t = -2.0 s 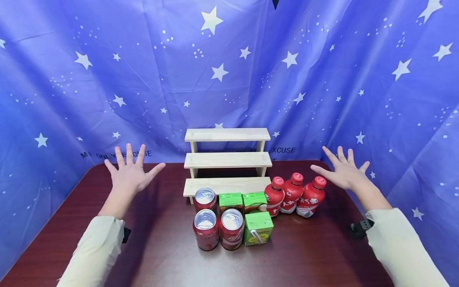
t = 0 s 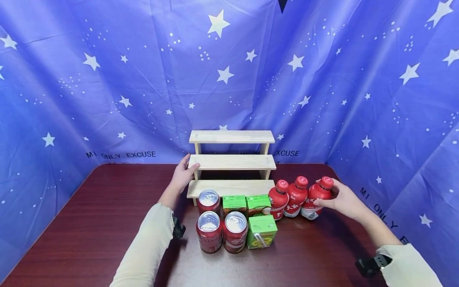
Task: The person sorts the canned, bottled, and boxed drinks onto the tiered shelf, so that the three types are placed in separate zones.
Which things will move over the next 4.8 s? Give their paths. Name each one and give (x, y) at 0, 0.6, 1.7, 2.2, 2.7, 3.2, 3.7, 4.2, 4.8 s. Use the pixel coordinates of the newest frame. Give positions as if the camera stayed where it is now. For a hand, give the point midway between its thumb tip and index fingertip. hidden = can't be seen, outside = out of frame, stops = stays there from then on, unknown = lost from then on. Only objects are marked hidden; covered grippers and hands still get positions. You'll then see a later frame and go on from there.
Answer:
red plastic drink bottle: (317, 199) (325, 169) (291, 135) (270, 126) (250, 122) (235, 122) (224, 121) (219, 120) (216, 119)
right hand: (320, 192) (330, 162) (295, 125) (273, 115) (252, 112) (236, 112) (225, 111) (221, 110) (218, 111)

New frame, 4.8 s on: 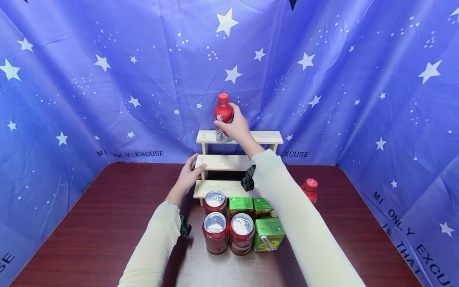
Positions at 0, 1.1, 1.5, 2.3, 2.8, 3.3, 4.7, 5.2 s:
right hand: (225, 111) (226, 113) (228, 112) (236, 113) (250, 119) (274, 135) (311, 191) (311, 197)

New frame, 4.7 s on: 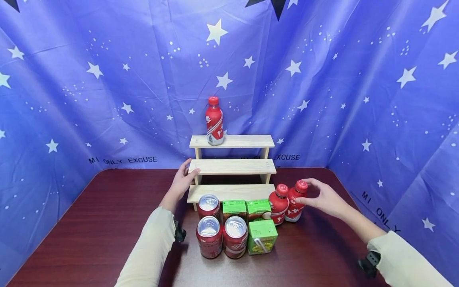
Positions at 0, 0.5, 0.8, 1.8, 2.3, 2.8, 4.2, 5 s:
red plastic drink bottle: (296, 202) (296, 202) (298, 201) (297, 200) (301, 183) (301, 171) (276, 142) (264, 133)
right hand: (302, 192) (302, 197) (301, 199) (303, 196) (308, 178) (309, 166) (282, 134) (269, 124)

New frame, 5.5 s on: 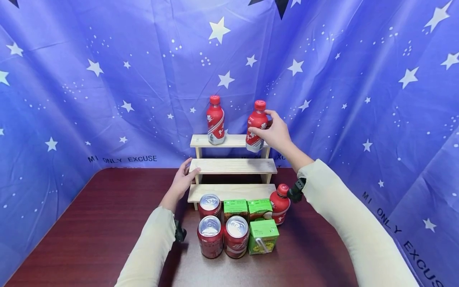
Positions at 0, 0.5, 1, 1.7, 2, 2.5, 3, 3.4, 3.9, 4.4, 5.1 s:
red plastic drink bottle: (256, 127) (247, 124) (241, 123) (237, 121) stops
right hand: (261, 118) (250, 116) (245, 115) (241, 113) (240, 112) (239, 110) (243, 110) (251, 114) (256, 127) (262, 150) (280, 180)

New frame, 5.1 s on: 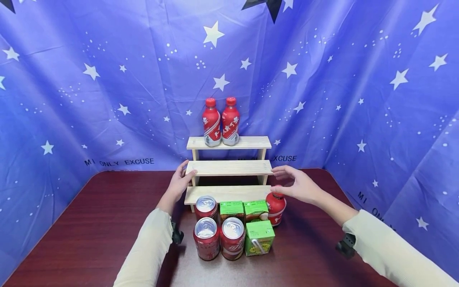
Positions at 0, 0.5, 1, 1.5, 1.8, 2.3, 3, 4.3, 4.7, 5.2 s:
red plastic drink bottle: (275, 206) (275, 206) (275, 206) (275, 205) (274, 205) (275, 204) (287, 193) (280, 163) (278, 152) (271, 141)
right hand: (275, 180) (282, 196) (281, 205) (280, 206) (279, 205) (281, 204) (296, 192) (290, 159) (286, 149) (279, 136)

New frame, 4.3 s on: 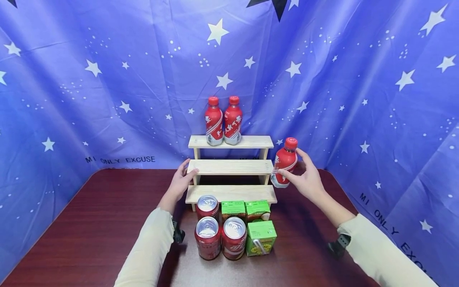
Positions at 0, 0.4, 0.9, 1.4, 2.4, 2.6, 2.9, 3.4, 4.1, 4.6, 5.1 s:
red plastic drink bottle: (285, 163) (282, 153) (276, 141) (272, 134) (260, 126) (258, 125) (256, 123) (253, 121) stops
right hand: (293, 160) (289, 149) (282, 135) (277, 128) (265, 120) (262, 119) (260, 117) (258, 115) (257, 114) (261, 116) (264, 129)

